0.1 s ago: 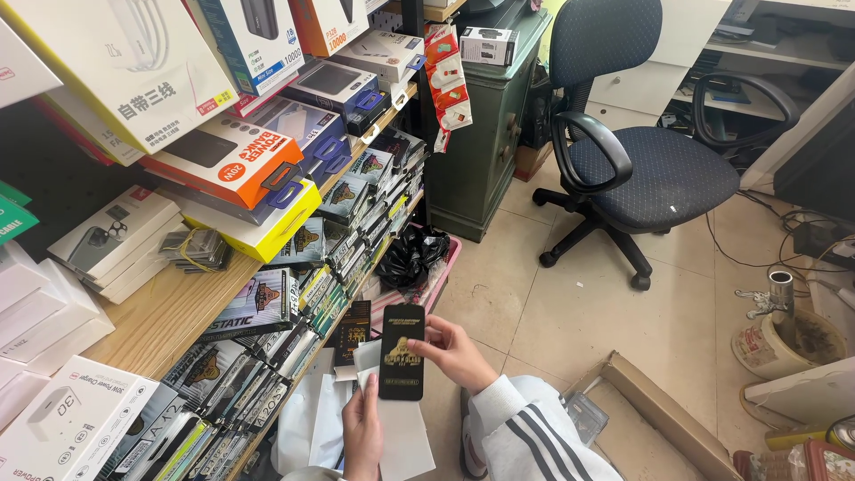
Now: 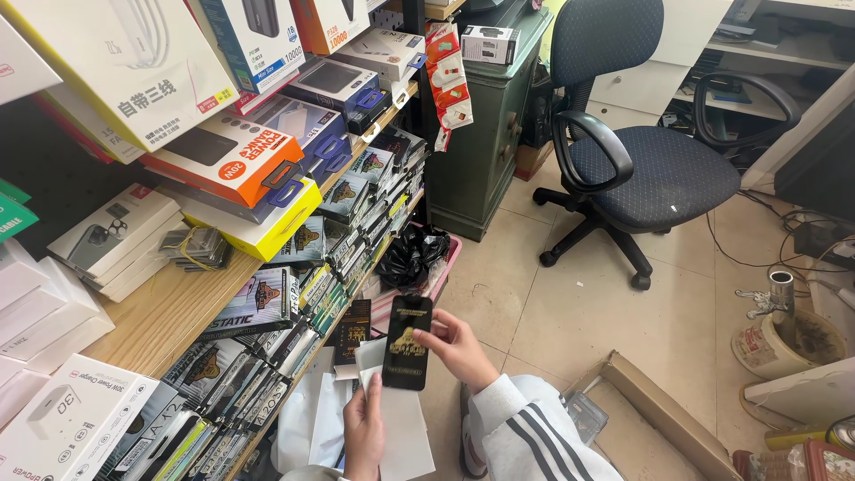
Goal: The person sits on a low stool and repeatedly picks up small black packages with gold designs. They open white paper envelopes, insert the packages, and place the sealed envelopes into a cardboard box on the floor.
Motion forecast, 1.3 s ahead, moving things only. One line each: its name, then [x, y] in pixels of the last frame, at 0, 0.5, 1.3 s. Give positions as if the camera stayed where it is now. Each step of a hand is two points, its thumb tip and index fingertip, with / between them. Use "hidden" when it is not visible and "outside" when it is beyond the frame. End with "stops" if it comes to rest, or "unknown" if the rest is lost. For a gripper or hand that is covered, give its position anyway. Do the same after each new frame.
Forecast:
black package with gold design: [407, 342] [421, 311] [409, 325]
left hand: [373, 382]/[395, 386] [392, 383]/[406, 383] [392, 383]/[407, 393]
right hand: [417, 337]/[413, 322] [434, 314]/[434, 294] [420, 326]/[418, 309]

